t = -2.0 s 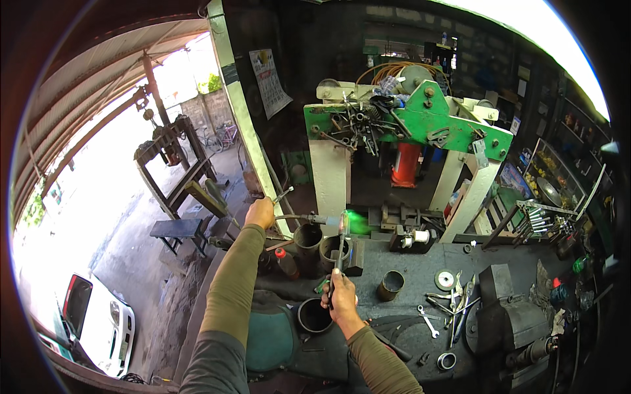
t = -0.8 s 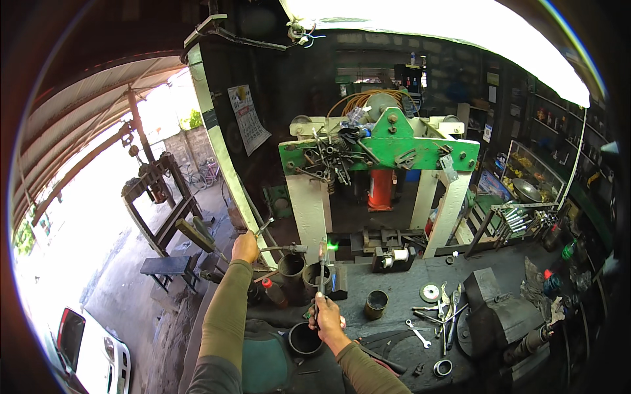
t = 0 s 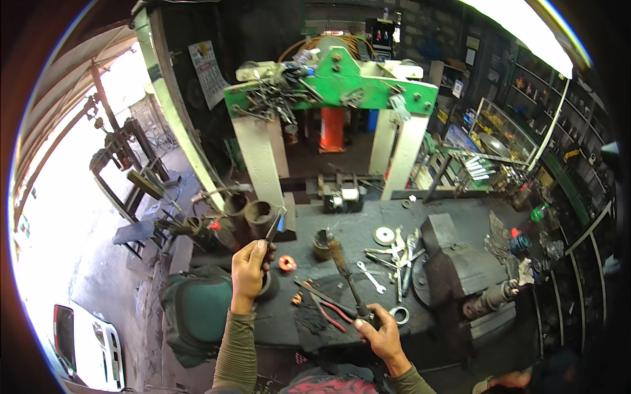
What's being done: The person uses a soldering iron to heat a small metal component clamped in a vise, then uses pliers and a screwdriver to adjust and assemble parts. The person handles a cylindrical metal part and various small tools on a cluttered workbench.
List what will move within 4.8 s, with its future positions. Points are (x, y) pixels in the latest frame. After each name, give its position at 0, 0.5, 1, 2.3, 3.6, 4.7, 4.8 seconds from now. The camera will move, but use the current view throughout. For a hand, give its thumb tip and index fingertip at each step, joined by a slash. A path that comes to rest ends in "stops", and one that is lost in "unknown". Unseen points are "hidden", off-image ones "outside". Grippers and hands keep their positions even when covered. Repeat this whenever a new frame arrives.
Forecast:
large soldering iron with black handle: (351, 283) (487, 329) (524, 326) (529, 323) (531, 308) stops
needle-nose pliers: (270, 234) (416, 301) (464, 283) (478, 274) (475, 275) (473, 281) (472, 280)
small whitish lump: (283, 210) hidden hidden (501, 288) (497, 285) (492, 294) (492, 294)
left hand: (261, 240)/(274, 249) (409, 303)/(407, 311) (462, 282)/(455, 282) (475, 275)/(477, 266) (472, 275)/(472, 270) (469, 279)/(469, 273) (469, 280)/(469, 274)
right hand: (355, 321)/(359, 313) (500, 353)/(511, 336) (537, 352)/(548, 333) (544, 355)/(558, 327) (557, 323)/(562, 307) (559, 328)/(559, 316) (559, 328)/(559, 316)

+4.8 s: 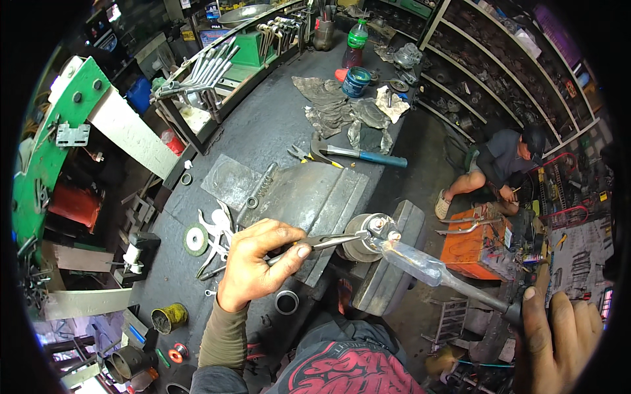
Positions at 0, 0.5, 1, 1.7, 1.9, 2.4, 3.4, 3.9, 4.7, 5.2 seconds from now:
large soldering iron with black handle: (454, 282) (453, 278) (452, 279) (453, 280) (453, 278) (454, 280) (475, 283) (472, 282) (465, 276) (463, 273)
needle-nose pliers: (314, 244) (316, 235) (314, 233) (306, 225) (299, 227) (301, 236) (307, 232) (314, 237) (320, 236) (323, 235)
small whitish lump: (364, 234) (368, 230) (367, 230) (362, 218) (354, 216) (354, 221) (358, 215) (367, 225) (373, 222) (375, 222)
left hand: (306, 251)/(300, 239) (306, 244)/(300, 225) (302, 243)/(296, 222) (292, 236)/(285, 217) (289, 237)/(282, 221) (295, 243)/(289, 230) (299, 239)/(297, 232) (307, 244)/(307, 236) (309, 241)/(307, 237) (316, 243)/(313, 233)
right hand: (540, 312)/(535, 286) (534, 314)/(534, 284) (526, 321)/(531, 285) (527, 321)/(530, 286) (532, 320)/(532, 284) (531, 321)/(532, 286) (535, 333)/(545, 291) (524, 334)/(538, 297) (521, 327)/(532, 290) (522, 334)/(539, 286)

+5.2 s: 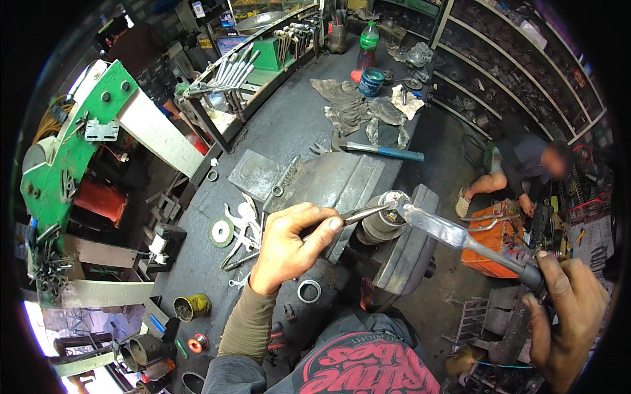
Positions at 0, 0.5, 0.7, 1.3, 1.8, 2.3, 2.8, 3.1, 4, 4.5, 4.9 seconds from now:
large soldering iron with black handle: (475, 246) (471, 253) (468, 250) (467, 248) (466, 255) (465, 254) (463, 252) (474, 260) (460, 253) (462, 251) (491, 228)
needle-nose pliers: (344, 219) (341, 219) (336, 219) (336, 192) (330, 200) (332, 197) (334, 197) (334, 196) (332, 196) (331, 196) (331, 190)
small whitish lump: (391, 205) (389, 204) (384, 202) (360, 154) (351, 172) (352, 169) (352, 168) (353, 167) (348, 168) (348, 168) (349, 158)
left hand: (338, 225)/(335, 217) (336, 224)/(334, 217) (331, 223)/(330, 216) (320, 201)/(334, 195) (316, 207)/(326, 203) (319, 205)/(327, 202) (318, 204)/(326, 200) (321, 202)/(329, 200) (320, 203)/(330, 199) (317, 202)/(327, 201) (319, 199)/(326, 194)
right hand: (538, 308)/(549, 254) (537, 302)/(541, 258) (536, 300)/(539, 256) (546, 273)/(543, 242) (544, 281)/(541, 248) (538, 281)/(541, 249) (535, 287)/(541, 252) (546, 298)/(549, 262) (532, 296)/(536, 260) (540, 288)/(535, 257) unknown

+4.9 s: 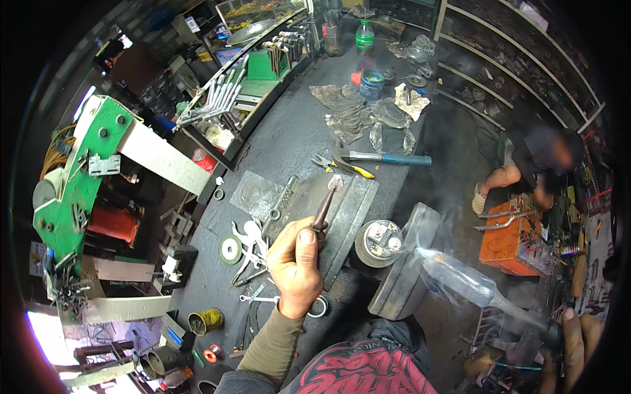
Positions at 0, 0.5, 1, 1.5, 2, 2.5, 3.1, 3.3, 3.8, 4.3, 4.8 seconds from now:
large soldering iron with black handle: (490, 258) (518, 228) (490, 156) (490, 179) (504, 212) (465, 162) (416, 121) (375, 111) (322, 116) (332, 103) (371, 117)
needle-nose pliers: (319, 219) (297, 252) (340, 332) (309, 304) (321, 294) (343, 348) (366, 329) (369, 325) (417, 300) (424, 275) (419, 262)
small whitish lump: (336, 183) (294, 208) (328, 302) (322, 269) (342, 256) (332, 321) (352, 300) (346, 302) (386, 287) (397, 248) (394, 229)
left hand: (305, 231)/(316, 221) (292, 272)/(304, 258) (344, 350)/(347, 334) (305, 315)/(303, 310) (317, 305)/(314, 299) (344, 359)/(345, 348) (367, 345)/(363, 330) (376, 338)/(370, 329) (428, 309)/(418, 304) (432, 281)/(423, 284) (428, 268)/(421, 275)

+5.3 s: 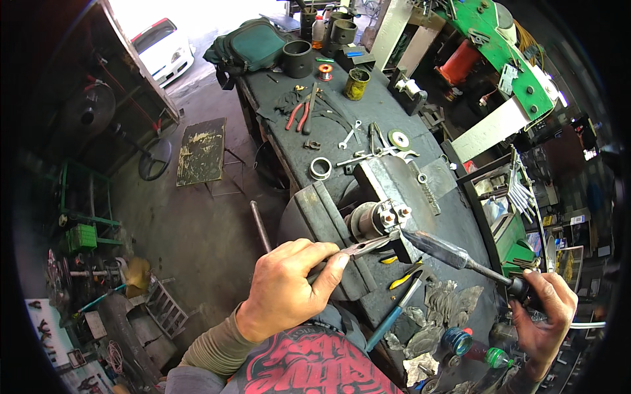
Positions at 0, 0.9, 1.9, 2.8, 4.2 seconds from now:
large soldering iron with black handle: (471, 264) (476, 252) (475, 243) (472, 246) (463, 244)
needle-nose pliers: (347, 253) (361, 261) (361, 264) (322, 274) (323, 303)
small whitish lump: (393, 235) (396, 231) (395, 231) (356, 242) (353, 278)
left hand: (342, 258)/(335, 253) (358, 273)/(345, 267) (365, 279)/(349, 271) (314, 287)/(314, 281) (317, 315)/(315, 307)
right hand: (516, 308)/(532, 272) (539, 295)/(543, 260) (537, 279)/(543, 248) (527, 293)/(531, 267) (523, 288)/(524, 266)

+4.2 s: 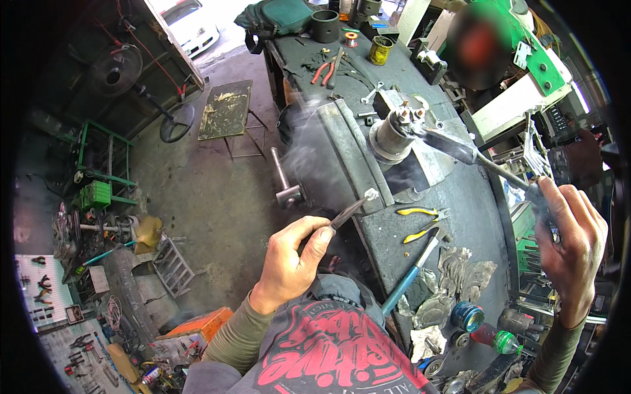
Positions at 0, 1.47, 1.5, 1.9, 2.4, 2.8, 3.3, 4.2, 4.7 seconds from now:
large soldering iron with black handle: (482, 161) (488, 169) (491, 168) (490, 166) (488, 159) (483, 153) (484, 148) (482, 145) (493, 149)
needle-nose pliers: (337, 222) (362, 204) (364, 201) (378, 192) (387, 184) (389, 180) (392, 180) (352, 197) (312, 201)
small whitish lump: (371, 195) (388, 162) (389, 160) (400, 142) (409, 131) (408, 130) (411, 131) (367, 142) (320, 148)
left hand: (329, 232)/(328, 227) (356, 223)/(363, 217) (357, 222)/(364, 215) (378, 211)/(379, 202) (398, 198)/(384, 193) (402, 200)/(374, 181) (407, 200)/(375, 182) (360, 217)/(347, 204) (317, 219)/(316, 207)
right hand: (547, 220)/(546, 180) (544, 223)/(551, 190) (546, 224)/(553, 192) (544, 217)/(551, 187) (545, 205)/(549, 172) (542, 198)/(544, 167) (544, 192)/(544, 160) (552, 191)/(549, 155) (558, 198)/(558, 162)

